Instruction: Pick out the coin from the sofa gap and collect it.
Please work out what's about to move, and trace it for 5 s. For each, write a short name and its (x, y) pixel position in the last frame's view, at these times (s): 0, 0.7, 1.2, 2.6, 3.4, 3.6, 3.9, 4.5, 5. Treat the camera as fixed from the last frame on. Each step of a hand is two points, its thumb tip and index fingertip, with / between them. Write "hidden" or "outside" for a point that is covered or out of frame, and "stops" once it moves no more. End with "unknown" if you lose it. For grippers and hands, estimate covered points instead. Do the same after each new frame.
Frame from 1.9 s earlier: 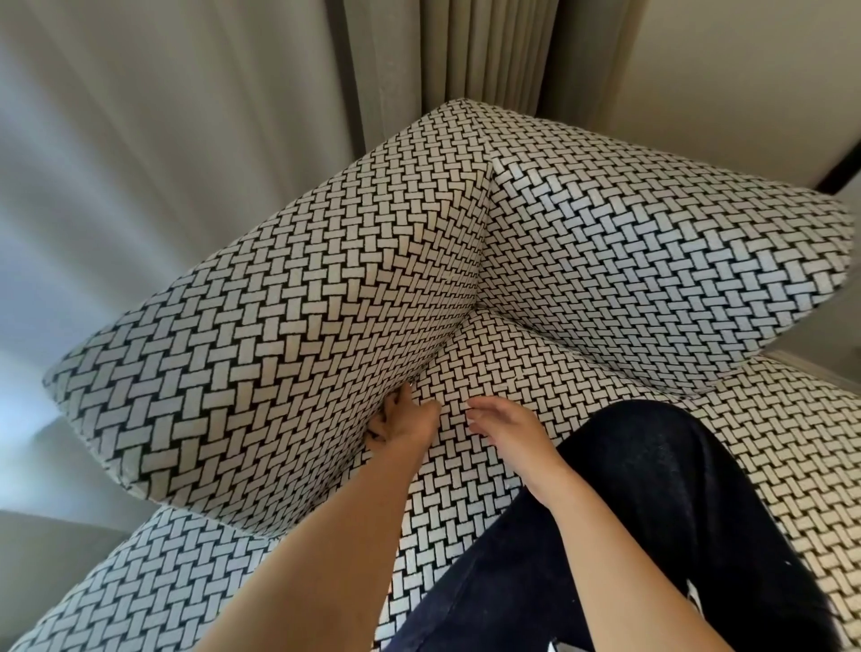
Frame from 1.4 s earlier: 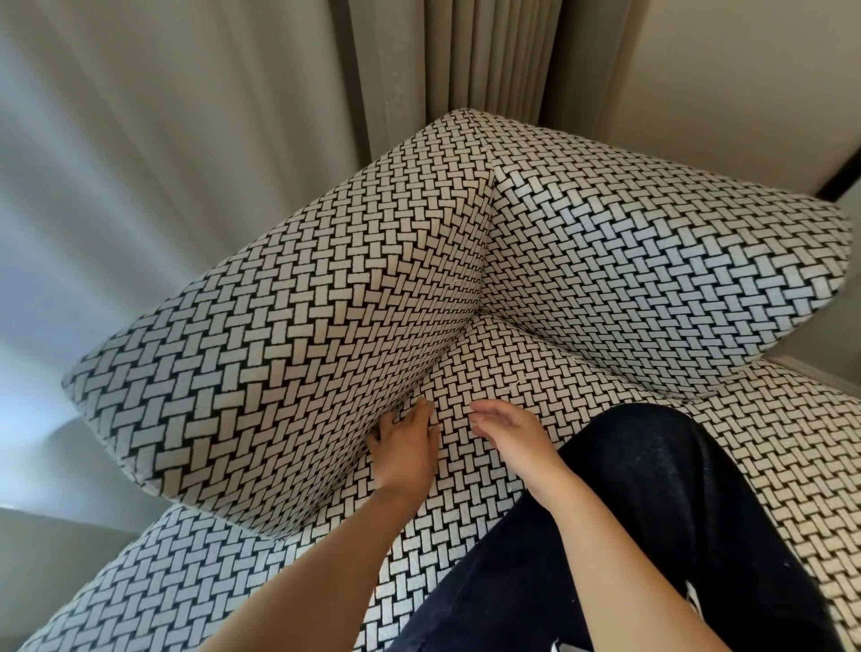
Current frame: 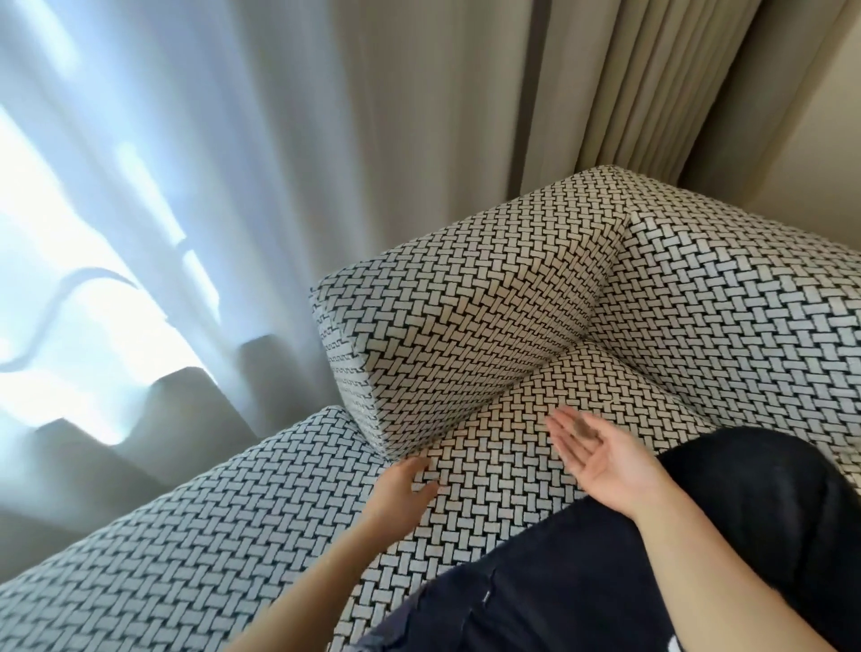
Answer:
silver coin: (585, 429) (582, 442) (567, 440) (568, 450) (567, 448) (568, 449) (572, 445) (579, 441) (596, 414)
left hand: (437, 478)/(432, 454) (391, 467)/(354, 423) (398, 470)/(374, 439) (491, 434)/(460, 420) (528, 439)/(490, 390) (533, 423)/(492, 386) (534, 414)/(488, 391) (544, 381)/(522, 393) (554, 398)/(567, 404)
right hand: (576, 412)/(554, 407) (570, 419)/(560, 414) (556, 423)/(543, 414) (561, 436)/(547, 412) (573, 415)/(546, 408) (580, 415)/(549, 409) (588, 414)/(558, 408) (603, 414)/(571, 408) (644, 398)/(592, 380)

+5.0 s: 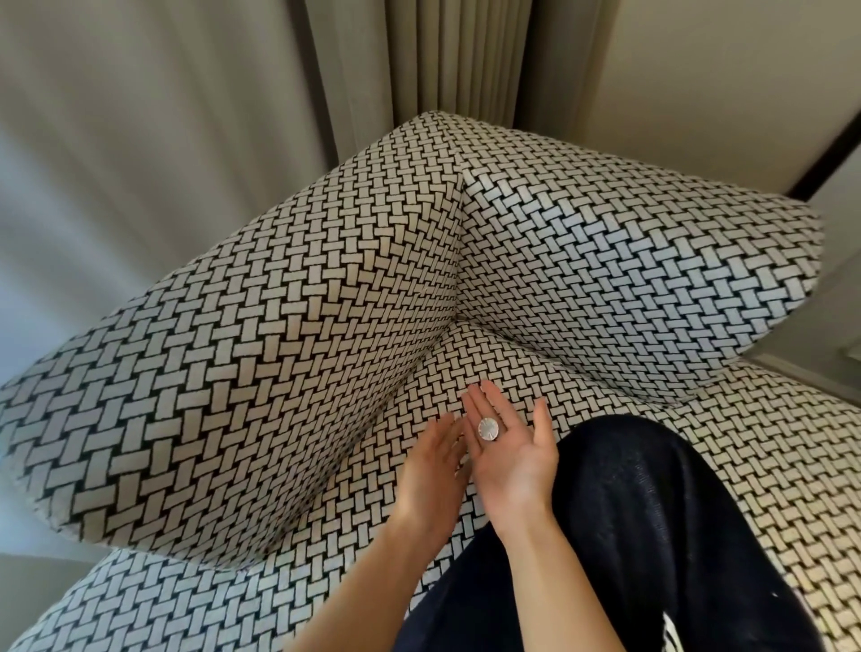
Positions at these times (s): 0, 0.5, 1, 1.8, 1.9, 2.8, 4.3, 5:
silver coin: (488, 429) (473, 430) (459, 431) (461, 405) (460, 407) (459, 409) (457, 400) (482, 358)
left hand: (439, 421)/(458, 416) (450, 410)/(485, 415) (443, 399)/(484, 403) (438, 365)/(485, 379) (436, 367)/(484, 380) (442, 372)/(486, 387) (434, 358)/(480, 375) (433, 366)/(478, 379)
right hand: (533, 397)/(477, 386) (513, 398)/(476, 379) (520, 387)/(483, 373) (586, 388)/(585, 363) (582, 386)/(579, 365) (562, 364)/(560, 376) (473, 364)/(469, 346) (478, 359)/(477, 354)

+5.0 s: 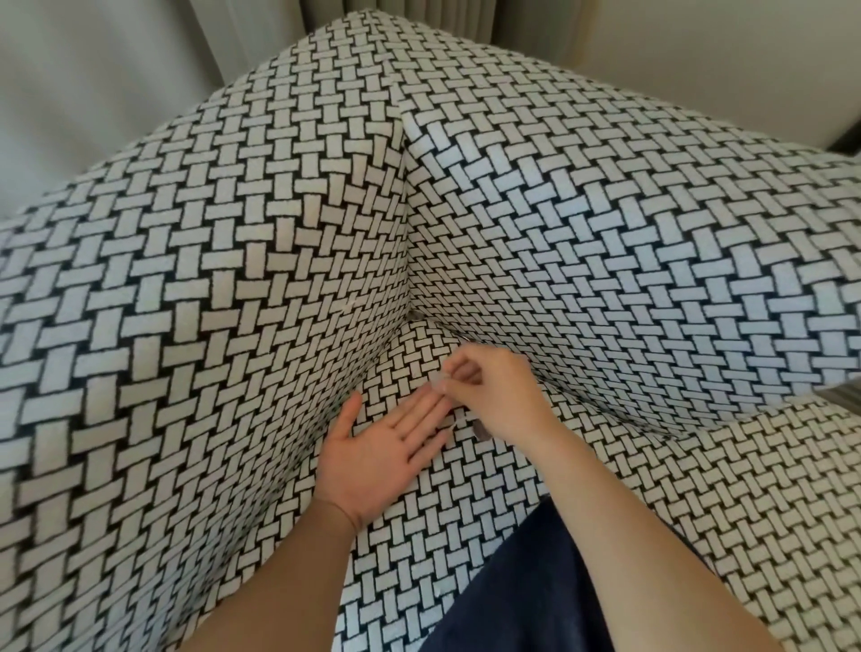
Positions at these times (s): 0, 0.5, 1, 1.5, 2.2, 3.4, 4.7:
silver coin: (439, 382) (466, 408) stops
left hand: (373, 391)/(436, 401) (398, 419)/(416, 394) (428, 449)/(432, 401) (423, 445)/(427, 398) (424, 445)/(430, 398) (407, 443)/(422, 399) (415, 441)/(428, 395)
right hand: (433, 387)/(432, 382) (463, 400)/(457, 398) (489, 354)/(483, 339) (466, 351)/(479, 336) (454, 368)/(479, 340) (423, 450)/(418, 450) (454, 355)/(481, 342)

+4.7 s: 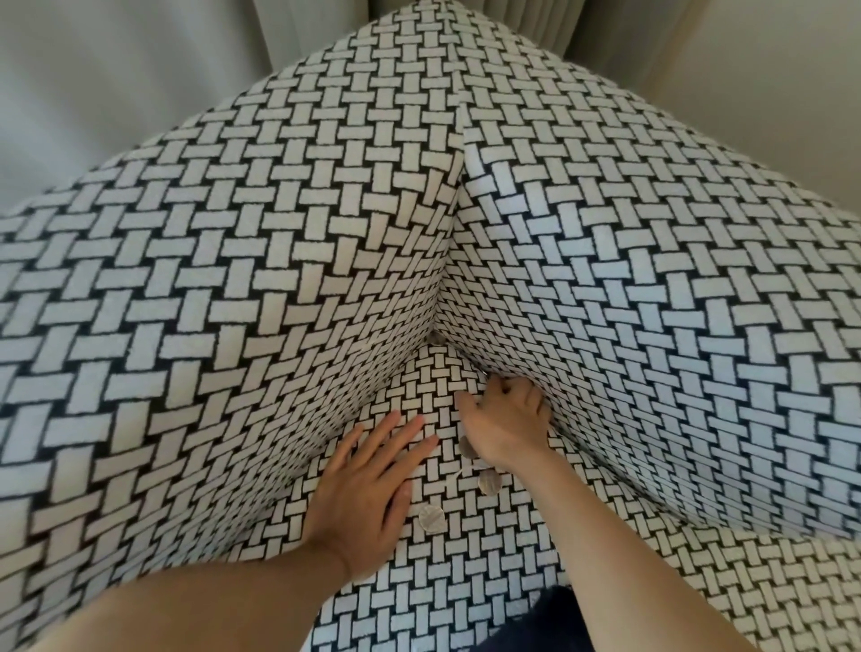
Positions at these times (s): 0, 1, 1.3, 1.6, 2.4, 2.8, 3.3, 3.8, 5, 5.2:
right hand: (464, 389)/(494, 374) (478, 387)/(486, 387) (498, 414)/(495, 392) (512, 400)/(499, 389) (432, 430)/(447, 419) (466, 409)/(518, 391) (465, 387)/(524, 387) (455, 393)/(510, 391) (486, 402)/(506, 385) (521, 418)/(508, 409)

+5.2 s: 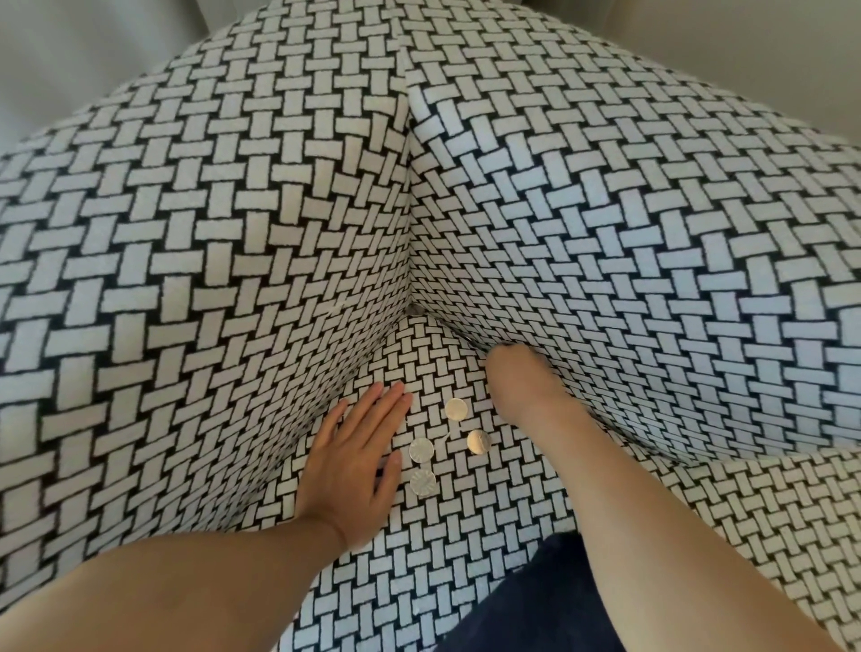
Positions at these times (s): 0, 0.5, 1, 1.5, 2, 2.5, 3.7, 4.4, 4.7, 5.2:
silver coin: hidden (442, 367) (414, 422) stops
silver coin: hidden hidden hidden hidden hidden hidden hidden hidden (448, 342) (451, 440)
right hand: (509, 377)/(497, 371) (441, 346)/(433, 358) (403, 395)/(402, 405) (444, 349)/(460, 335) (432, 346)/(467, 320) (433, 338)/(473, 322) (430, 348)/(466, 328) (454, 345)/(457, 331) (453, 331)/(440, 334) (427, 430)/(425, 424)

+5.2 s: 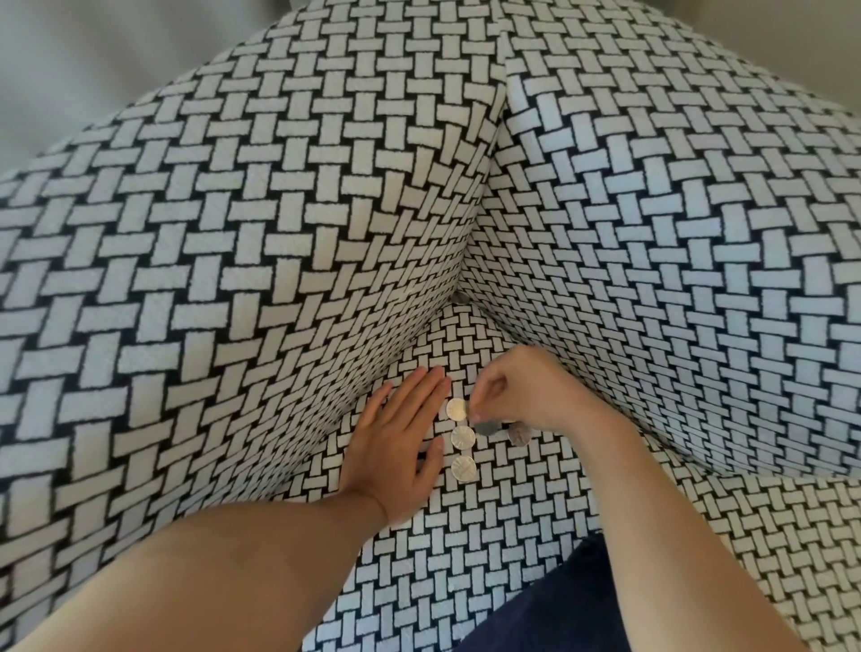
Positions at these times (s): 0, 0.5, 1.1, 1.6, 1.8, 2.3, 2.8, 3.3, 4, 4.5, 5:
silver coin: hidden hidden (463, 320) (492, 417) (495, 467) (491, 466) (491, 466) (491, 466) hidden hidden hidden
small white thread scrap: hidden hidden hidden hidden hidden hidden hidden (535, 444) outside outside outside
left hand: (440, 432)/(443, 375) (442, 432)/(446, 375) (436, 432)/(441, 373) (434, 430)/(438, 373) (435, 430)/(439, 373) (434, 429)/(438, 373) (434, 430)/(438, 374) (440, 428)/(443, 372) outside outside outside
right hand: (466, 415)/(465, 410) (446, 331)/(459, 278) (463, 320)/(467, 307) (480, 407)/(482, 410) (484, 469)/(482, 468) (494, 414)/(501, 410) (496, 410)/(494, 426) (534, 430)/(533, 421) outside outside outside

